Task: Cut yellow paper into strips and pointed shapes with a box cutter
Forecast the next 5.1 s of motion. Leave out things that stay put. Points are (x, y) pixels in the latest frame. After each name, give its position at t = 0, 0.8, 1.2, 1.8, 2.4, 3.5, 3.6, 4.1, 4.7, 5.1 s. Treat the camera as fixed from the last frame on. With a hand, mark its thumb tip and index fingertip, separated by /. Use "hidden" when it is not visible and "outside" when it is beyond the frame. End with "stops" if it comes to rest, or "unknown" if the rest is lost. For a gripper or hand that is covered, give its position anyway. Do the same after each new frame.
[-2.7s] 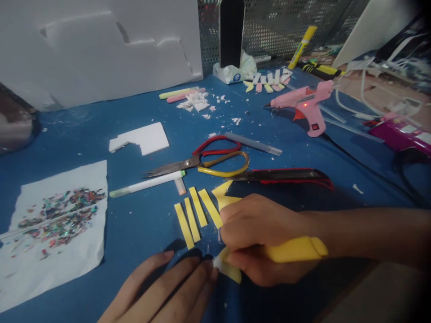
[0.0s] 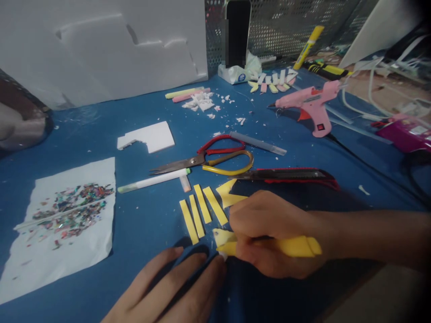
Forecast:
yellow marker pen: (283, 246) (306, 254) (308, 256) (303, 252) (301, 250) (301, 246) (295, 243) (298, 241) (291, 239) (292, 232)
yellow triangular cutout: (223, 239) (238, 264) (238, 271) (230, 244) (231, 244) (231, 244) (231, 244) (231, 245) (230, 244) (239, 265)
left hand: (207, 291)/(222, 275) (207, 294)/(223, 278) (208, 295)/(222, 279) (205, 302)/(222, 276) (207, 300)/(223, 270) (206, 302)/(221, 271) (205, 300)/(220, 271) stops
right hand: (243, 262)/(272, 251) (250, 261)/(283, 255) (254, 265)/(288, 256) (252, 256)/(283, 251) (248, 253)/(280, 250) (246, 258)/(277, 246) (244, 256)/(275, 248) (244, 257)/(274, 248) (244, 252)/(272, 245) (242, 246)/(270, 242)

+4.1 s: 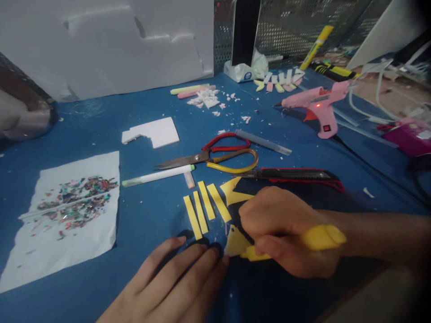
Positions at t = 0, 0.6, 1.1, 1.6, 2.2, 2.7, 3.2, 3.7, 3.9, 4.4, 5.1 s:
yellow marker pen: (306, 240) (299, 237) (301, 230) (302, 239) (305, 251) (309, 255) (312, 262) (315, 264) (319, 273) (326, 278) (317, 269)
yellow triangular cutout: (235, 242) (234, 241) (242, 262) stops
left hand: (207, 294)/(225, 268) (207, 295)/(225, 269) (207, 294)/(224, 267) (207, 299)/(226, 272) (210, 292)/(242, 288) (237, 302)/(258, 282) (240, 315)/(262, 286) (237, 306)/(260, 285) (238, 312)/(259, 285) (239, 314)/(259, 288) (240, 316)/(258, 284)
right hand: (251, 254)/(281, 246) (251, 249)/(278, 243) (250, 242)/(277, 240) (251, 258)/(277, 246) (253, 264)/(280, 254) (255, 267)/(282, 256) (258, 267)/(286, 260) (260, 265)/(288, 266) (260, 266)/(288, 268) (262, 268)/(297, 269) (261, 261)/(294, 264)

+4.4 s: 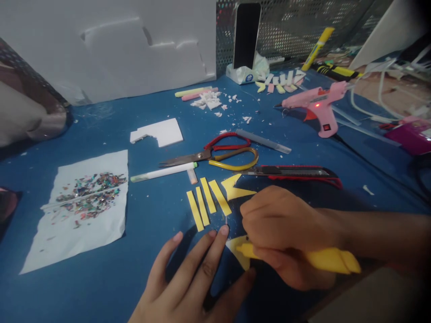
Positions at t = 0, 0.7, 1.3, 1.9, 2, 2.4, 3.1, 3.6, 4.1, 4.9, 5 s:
yellow marker pen: (313, 258) (306, 252) (303, 250) (305, 258) (305, 258) (299, 252) (299, 251) (300, 252) (302, 258) (296, 251) (296, 252)
left hand: (236, 297)/(255, 274) (237, 298)/(254, 271) (233, 295)/(256, 275) (231, 296)/(255, 275) (231, 294)/(255, 274) (231, 286)/(256, 273) (225, 277)/(249, 267) (226, 275)/(250, 266) (226, 273)/(243, 262) (223, 275)/(252, 267) (224, 274)/(252, 266)
right hand: (256, 252)/(288, 253) (256, 247)/(285, 248) (252, 250)/(280, 253) (252, 253)/(279, 255) (252, 253)/(278, 254) (253, 246)/(280, 249) (251, 246)/(279, 252) (253, 242)/(279, 252) (251, 243)/(277, 254) stops

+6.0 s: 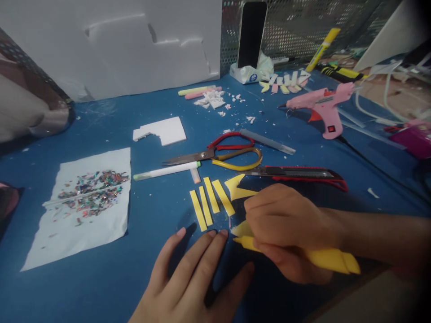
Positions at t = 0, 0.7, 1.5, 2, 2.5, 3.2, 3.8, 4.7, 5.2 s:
yellow marker pen: (311, 257) (320, 243) (319, 229) (315, 246) (312, 248) (303, 250) (304, 251) (316, 214) (337, 200)
yellow triangular cutout: (242, 230) (242, 230) (245, 251) (244, 253) (245, 251) (244, 249) (245, 249) (249, 246) (262, 263)
left hand: (226, 278)/(256, 267) (236, 288)/(257, 267) (233, 279)/(257, 270) (232, 280)/(249, 264) (230, 277)/(248, 265) (228, 276)/(246, 264) (224, 277)/(255, 274) (236, 293)/(269, 296) (254, 308)/(261, 256)
right hand: (260, 242)/(289, 256) (266, 231)/(295, 245) (269, 226)/(287, 235) (267, 244)/(281, 251) (261, 243)/(282, 251) (254, 246)/(281, 249) (253, 246)/(283, 246) (271, 208)/(293, 224) (297, 185)/(298, 212)

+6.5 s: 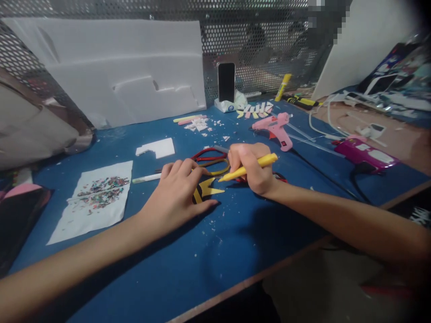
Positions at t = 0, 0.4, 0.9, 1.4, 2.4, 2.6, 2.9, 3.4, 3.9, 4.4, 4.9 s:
yellow marker pen: (256, 165) (258, 162) (237, 176) (208, 207) (210, 231) (208, 228) (207, 225) (206, 219) (203, 220) stops
yellow forked cutout: (208, 188) (209, 193) (191, 244) (181, 240) (179, 235) (178, 235) (178, 236) (178, 237) (179, 237) (178, 235) (178, 233)
left hand: (219, 201)/(210, 178) (210, 198)/(209, 185) (191, 246)/(194, 230) (174, 243)/(174, 219) (169, 237)/(168, 223) (168, 237)/(167, 224) (169, 238)/(168, 223) (169, 238)/(168, 223) (169, 238)/(168, 223) (169, 238)/(169, 223) (167, 235)/(168, 220)
right hand: (238, 147)/(237, 176) (242, 141)/(238, 170) (231, 159)/(225, 178) (187, 208)/(194, 217) (187, 237)/(195, 237) (186, 233)/(196, 234) (187, 229)/(196, 232) (186, 225)/(196, 228) (181, 232)/(190, 230) (181, 234)/(186, 231) (177, 233)/(186, 233)

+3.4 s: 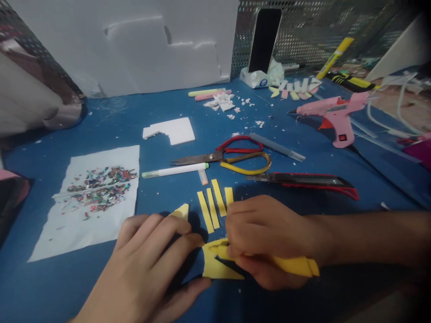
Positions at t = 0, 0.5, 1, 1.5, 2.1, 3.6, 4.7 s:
yellow marker pen: (276, 262) (271, 262) (270, 268) (275, 270) (270, 263) (266, 257) (267, 252)
right hand: (244, 269)/(258, 273) (241, 285)/(247, 274) (247, 296)/(242, 276) (251, 307)/(244, 282) (246, 302)/(244, 274) (245, 296)/(245, 271) (245, 305)/(239, 263)

